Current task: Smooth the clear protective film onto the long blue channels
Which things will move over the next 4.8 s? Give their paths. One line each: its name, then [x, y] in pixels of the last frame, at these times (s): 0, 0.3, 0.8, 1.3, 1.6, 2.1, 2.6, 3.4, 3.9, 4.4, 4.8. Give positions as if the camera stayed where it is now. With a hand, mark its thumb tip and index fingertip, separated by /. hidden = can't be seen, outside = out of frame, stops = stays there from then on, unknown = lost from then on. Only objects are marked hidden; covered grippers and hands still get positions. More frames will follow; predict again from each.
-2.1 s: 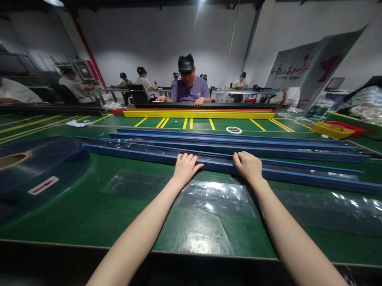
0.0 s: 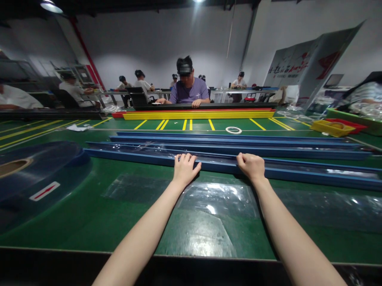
right hand: [240, 154]/[240, 163] [250, 154]/[250, 162] [248, 154]/[248, 161] [226, 156]/[229, 164] stops

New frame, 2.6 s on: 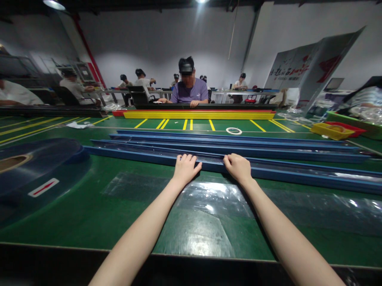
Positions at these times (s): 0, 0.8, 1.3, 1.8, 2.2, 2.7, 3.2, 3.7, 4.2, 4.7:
right hand: [225, 157]/[227, 165] [225, 157]/[227, 165] [225, 157]/[227, 165] [225, 157]/[227, 165] [225, 157]/[227, 165] [219, 156]/[221, 162] [222, 155]/[223, 162] [245, 157]/[245, 165] [231, 156]/[233, 164] [228, 157]/[230, 164]

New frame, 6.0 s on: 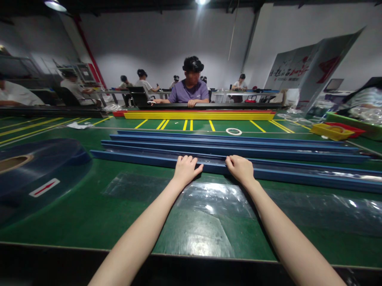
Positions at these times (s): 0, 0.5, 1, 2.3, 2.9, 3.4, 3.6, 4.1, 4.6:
right hand: [227, 158]/[229, 166] [228, 157]/[231, 164] [226, 156]/[228, 163] [242, 157]/[242, 165] [227, 159]/[231, 167] [226, 160]/[229, 168] [225, 160]/[229, 168] [224, 158]/[227, 165] [225, 155]/[227, 164]

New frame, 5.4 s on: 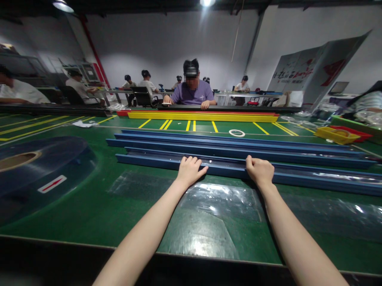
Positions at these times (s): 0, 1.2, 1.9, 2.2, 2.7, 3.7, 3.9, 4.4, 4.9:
right hand: [248, 158]/[248, 165] [228, 159]/[230, 166] [237, 160]/[240, 168] [241, 160]/[243, 167] [241, 160]/[243, 168] [232, 160]/[235, 168] [231, 160]/[234, 168] [232, 160]/[234, 168] [237, 160]/[238, 169]

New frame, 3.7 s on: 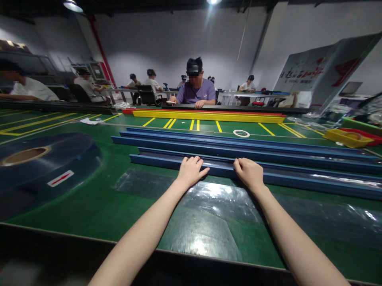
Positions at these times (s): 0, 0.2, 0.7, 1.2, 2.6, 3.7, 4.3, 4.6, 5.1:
long blue channel lined with clear film: [263, 174] [263, 175] [263, 175] [263, 174] [260, 174] [230, 169] [226, 167] [225, 167] [218, 166]
left hand: [209, 168]/[202, 166] [209, 169]/[202, 166] [209, 169]/[202, 166] [209, 169]/[204, 166] [207, 171]/[200, 169] [167, 168]/[163, 163] [162, 167]/[154, 164] [161, 166]/[153, 164] [155, 160]/[149, 162]
right hand: [236, 160]/[239, 169] [236, 161]/[238, 169] [236, 161]/[238, 169] [241, 161]/[242, 170] [241, 164]/[243, 173] [200, 172]/[204, 173] [194, 170]/[198, 174] [194, 170]/[197, 173] [184, 169]/[188, 172]

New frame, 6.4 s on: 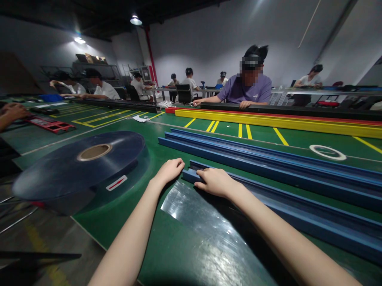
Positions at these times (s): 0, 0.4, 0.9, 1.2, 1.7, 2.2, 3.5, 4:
long blue channel lined with clear film: [310, 218] [315, 220] [330, 230] [341, 228] outside [367, 235] [302, 198] [295, 192]
left hand: [184, 164]/[184, 169] [184, 165]/[185, 168] [180, 162]/[183, 163] [190, 158]/[194, 155] [277, 194]/[267, 189] [253, 180]/[247, 177] [241, 168]/[236, 164] [238, 164]/[235, 157]
right hand: [196, 184]/[198, 179] [193, 184]/[191, 170] [251, 190]/[248, 181] [334, 222]/[322, 206] [368, 225]/[357, 220] [316, 200]/[316, 205] [370, 209]/[356, 206] [348, 196]/[340, 184]

